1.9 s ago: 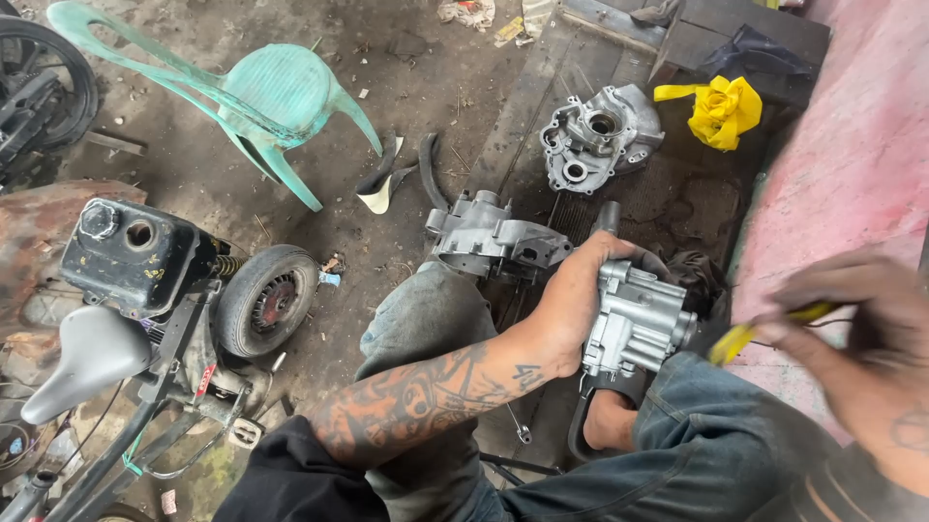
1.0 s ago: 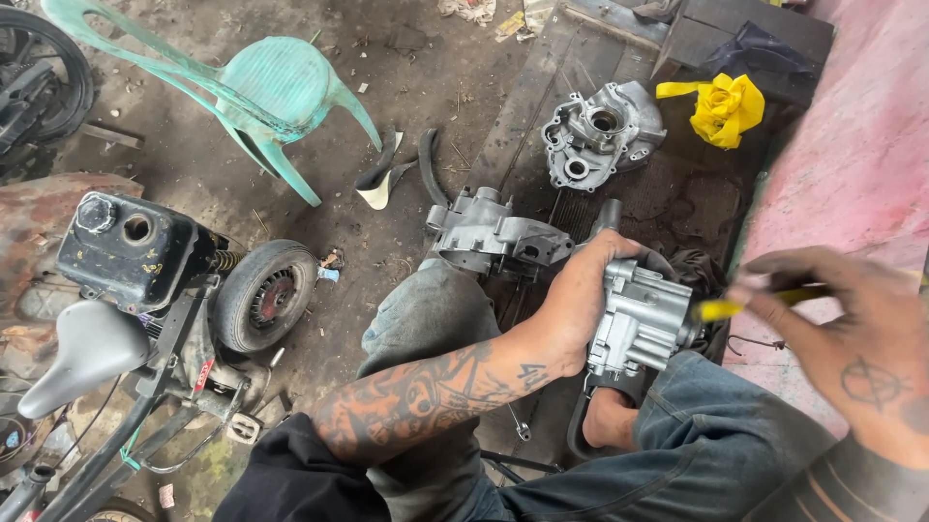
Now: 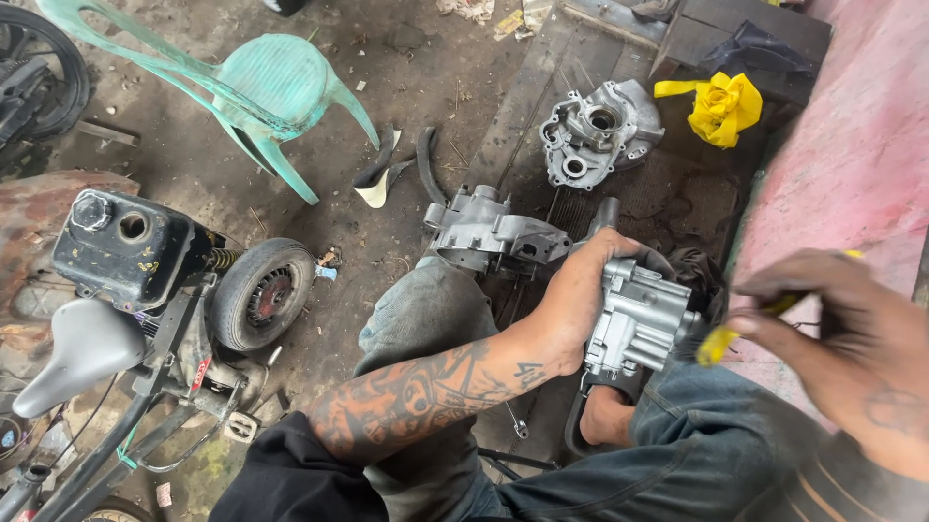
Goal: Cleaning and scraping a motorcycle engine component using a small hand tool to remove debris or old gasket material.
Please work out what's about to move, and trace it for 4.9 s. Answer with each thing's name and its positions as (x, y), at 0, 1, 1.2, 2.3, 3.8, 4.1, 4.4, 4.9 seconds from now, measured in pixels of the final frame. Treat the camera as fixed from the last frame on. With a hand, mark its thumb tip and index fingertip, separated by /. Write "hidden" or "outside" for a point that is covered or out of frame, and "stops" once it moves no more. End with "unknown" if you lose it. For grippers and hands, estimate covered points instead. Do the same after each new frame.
yellow-handled brush: (777, 306) (830, 290) (825, 282) (805, 286) (802, 298) (811, 284) (800, 285) (796, 299)
left hand: (632, 244)/(668, 272) (626, 241)/(658, 262) (627, 241)/(668, 269) (625, 227)/(658, 259) (623, 231)/(651, 262) (623, 231)/(649, 260) (626, 235)/(650, 262) (629, 238)/(643, 257)
right hand: (728, 319)/(746, 278) (768, 278)/(798, 263) (745, 273)/(762, 260) (735, 265)/(752, 255) (741, 288)/(765, 260) (745, 266)/(766, 255) (732, 268)/(763, 246) (737, 297)/(751, 269)

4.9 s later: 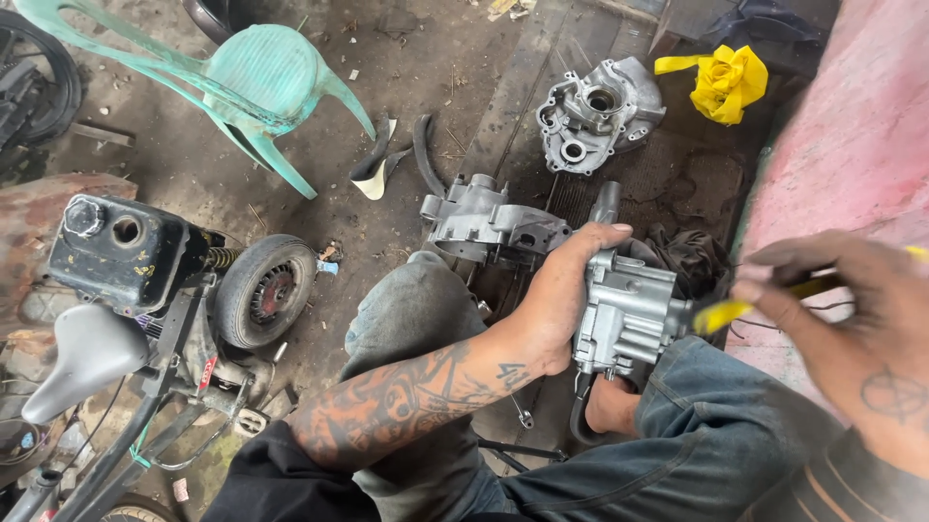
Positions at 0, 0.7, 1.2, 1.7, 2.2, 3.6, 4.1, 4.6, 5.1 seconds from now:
silver metal cylinder head: (627, 313) (626, 313) (624, 311) (617, 314) (619, 318) (606, 303) stops
yellow-handled brush: (801, 289) (819, 286) (764, 285) (801, 272) (771, 285) (771, 276) (807, 282) (758, 276) (747, 267)
left hand: (624, 228)/(639, 248) (622, 226)/(647, 250) (623, 226)/(640, 251) (617, 229)/(637, 255) (619, 232)/(631, 252) (608, 221)/(620, 242) (602, 217)/(620, 241) stops
right hand: (738, 287)/(753, 258) (747, 274)/(767, 248) (710, 279)/(711, 263) (744, 242)/(757, 243) (720, 273)/(728, 264) (712, 258)/(720, 252) (775, 239)/(782, 236) (703, 237)/(714, 228) (704, 224)/(714, 232)

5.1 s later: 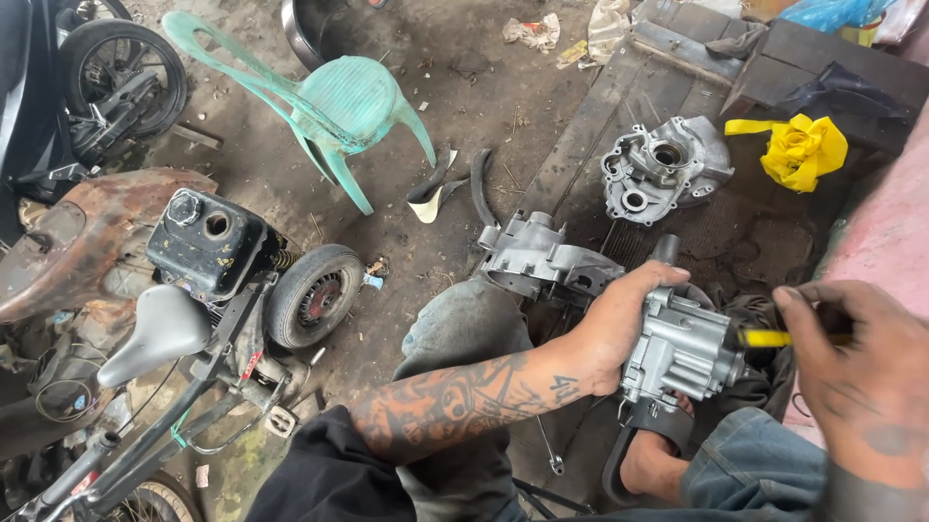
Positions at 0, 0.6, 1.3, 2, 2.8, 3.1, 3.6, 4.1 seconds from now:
yellow-handled brush: (833, 339) (808, 352) (824, 332) (826, 335) (827, 371) (831, 353) (843, 335) (854, 351)
left hand: (681, 271)/(705, 300) (688, 274)/(714, 310) (691, 282)/(709, 308) (681, 276)/(709, 311) (684, 279)/(714, 313) (683, 278)/(710, 310) (684, 280)/(713, 318) (684, 279)/(708, 310)
right hand: (788, 290)/(798, 299) (747, 320)/(750, 313) (767, 282)/(779, 281) (810, 284)/(824, 272) (770, 327)/(776, 305) (784, 311)/(793, 294) (787, 282)/(794, 271) (812, 297)/(838, 287)

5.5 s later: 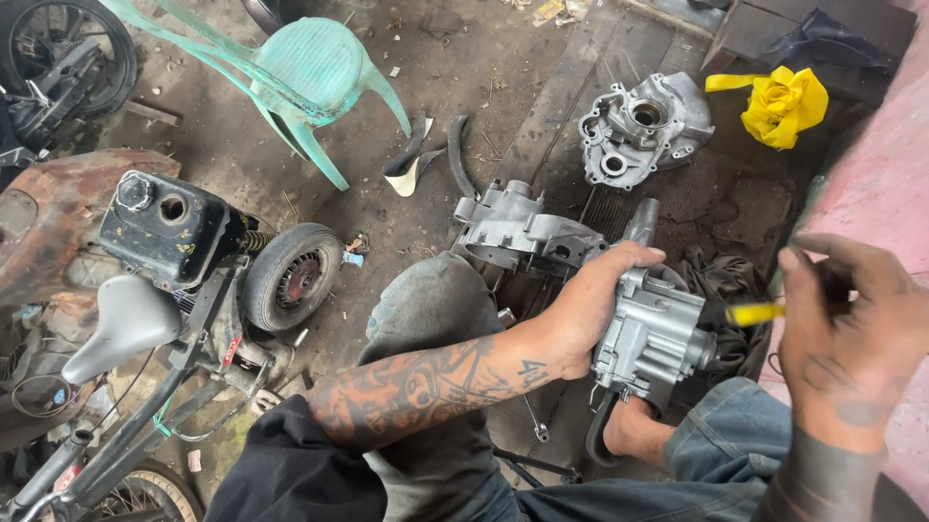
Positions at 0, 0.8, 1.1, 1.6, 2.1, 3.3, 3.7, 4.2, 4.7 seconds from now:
yellow-handled brush: (827, 304) (813, 326) (826, 309) (787, 327) (803, 303) (784, 325) (771, 314) (823, 303) (795, 330)
right hand: (791, 250)/(805, 237) (766, 281)/(784, 260) (807, 249)/(815, 238) (737, 285)/(749, 262) (752, 260)/(758, 243) (742, 280)/(754, 256) (722, 280)/(731, 254) (796, 248)/(800, 240) (756, 279)/(768, 260)

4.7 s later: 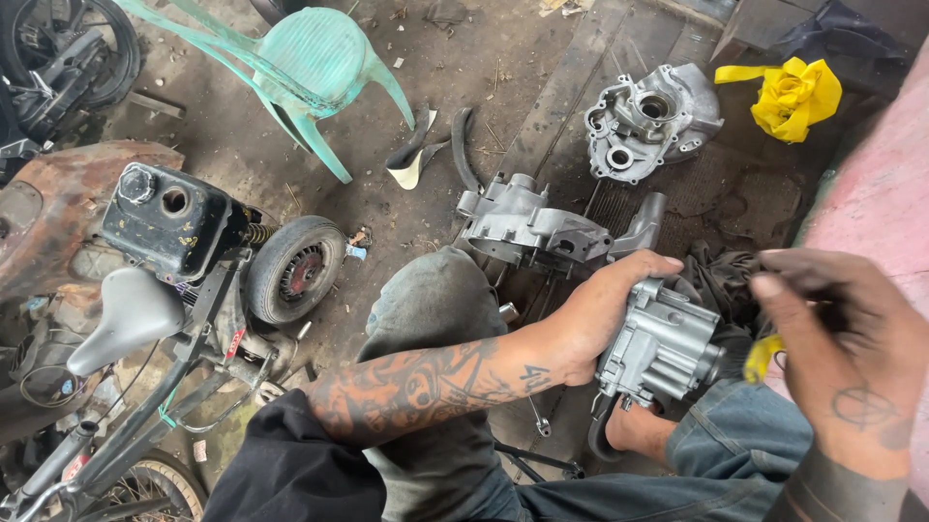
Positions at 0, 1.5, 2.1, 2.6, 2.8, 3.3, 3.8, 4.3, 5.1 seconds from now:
yellow-handled brush: (801, 328) (783, 318) (836, 323) (791, 321) (861, 329) outside outside (849, 339) (878, 315)
left hand: (675, 261)/(692, 290) (675, 258)/(680, 274) (669, 257)/(683, 279) (672, 264)/(691, 296) (663, 257)/(684, 288) (673, 266)/(695, 301) (677, 268)/(697, 303) (676, 266)/(702, 305) (674, 262)/(690, 292)
right hand: (762, 276)/(775, 256) (727, 279)/(731, 257) (798, 262)/(804, 248) (728, 281)/(731, 259) (840, 258)/(850, 244) outside outside (834, 279)/(853, 274) (802, 255)/(811, 245)

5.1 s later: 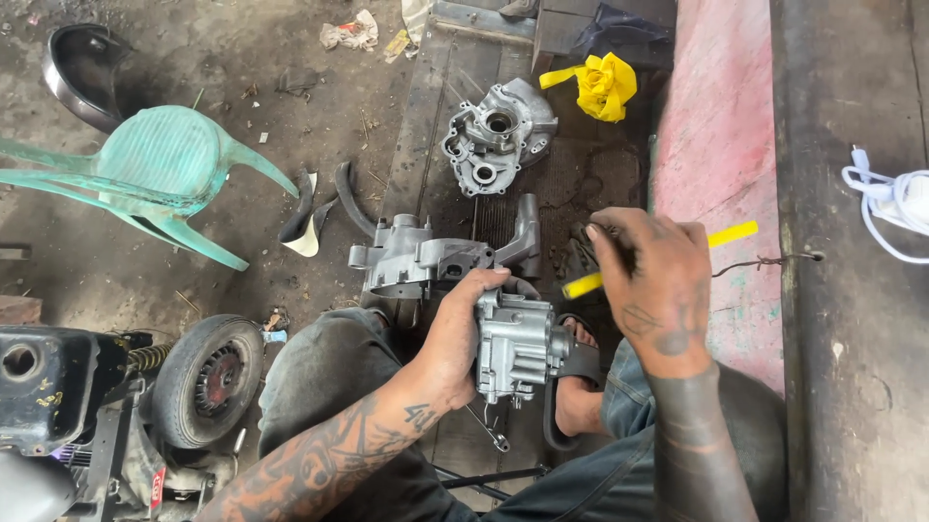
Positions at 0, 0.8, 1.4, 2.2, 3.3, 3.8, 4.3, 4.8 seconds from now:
yellow-handled brush: (656, 260) (599, 294) (596, 295) (637, 267) (650, 258) (614, 268) (607, 279) (610, 277)
left hand: (507, 265)/(532, 285) (515, 272)/(537, 292) (529, 274)/(537, 301) (494, 263)/(527, 278) (528, 261)/(548, 298) (538, 262)/(545, 294) (509, 260)/(522, 284) (508, 259)/(520, 284)
right hand: (592, 229)/(594, 219) (538, 283)/(539, 263) (548, 292)/(539, 280) (568, 248)/(571, 233) (586, 227)/(583, 215) (559, 248)/(555, 233) (552, 256)/(548, 236) (553, 259)/(552, 228)

